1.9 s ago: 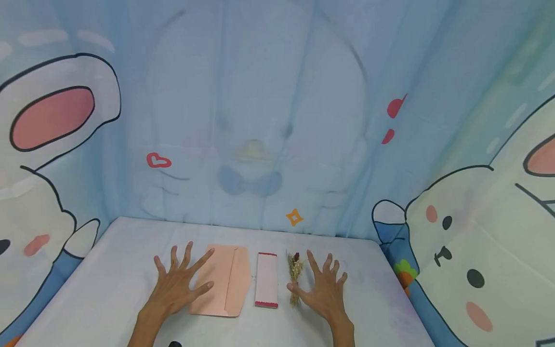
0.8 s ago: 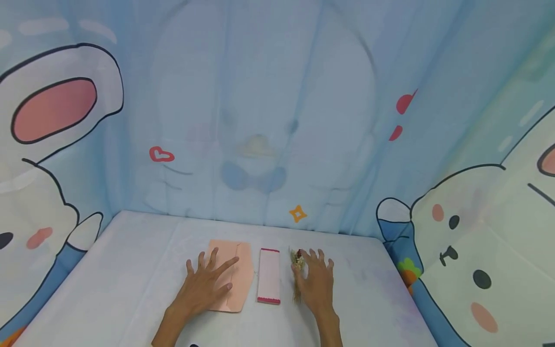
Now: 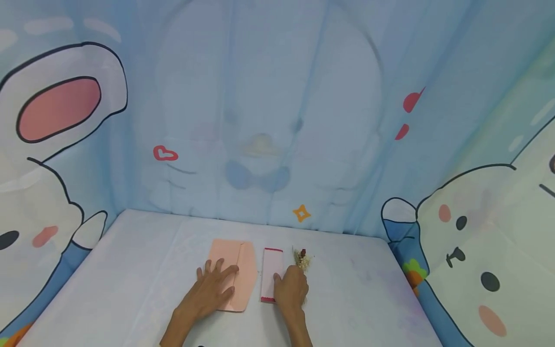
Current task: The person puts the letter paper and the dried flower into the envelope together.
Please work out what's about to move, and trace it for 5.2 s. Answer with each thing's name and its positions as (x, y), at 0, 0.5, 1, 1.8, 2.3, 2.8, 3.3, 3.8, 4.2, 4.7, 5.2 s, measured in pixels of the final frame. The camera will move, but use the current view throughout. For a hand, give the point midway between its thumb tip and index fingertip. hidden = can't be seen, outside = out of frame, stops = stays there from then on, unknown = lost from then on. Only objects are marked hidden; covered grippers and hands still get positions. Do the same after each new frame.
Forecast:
white letter paper with red edges: (271, 275) (271, 276) (270, 275) (260, 270) (251, 273) (246, 274) (243, 274) (240, 274) (239, 272) (237, 273) hidden
right hand: (295, 272) (295, 272) (297, 269) (287, 265) (278, 267) (274, 268) (271, 267) (268, 266) (264, 266) (260, 266) (254, 266)

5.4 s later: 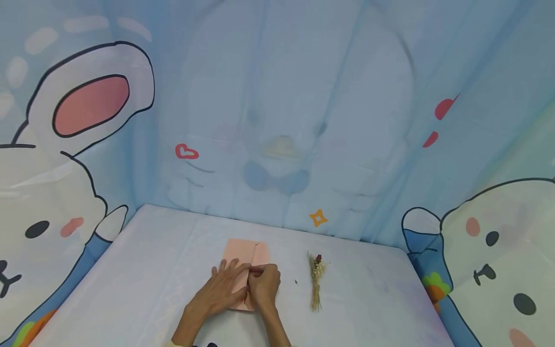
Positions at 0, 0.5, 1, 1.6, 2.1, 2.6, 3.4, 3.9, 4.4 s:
small dried flower bouquet: (316, 280) (316, 280) (316, 280) (316, 280) (316, 278) (316, 278) (304, 273) (280, 272) (263, 270)
right hand: (267, 267) (267, 268) (289, 267) (334, 269) (334, 277) (333, 278) (322, 272) (297, 269) (280, 270)

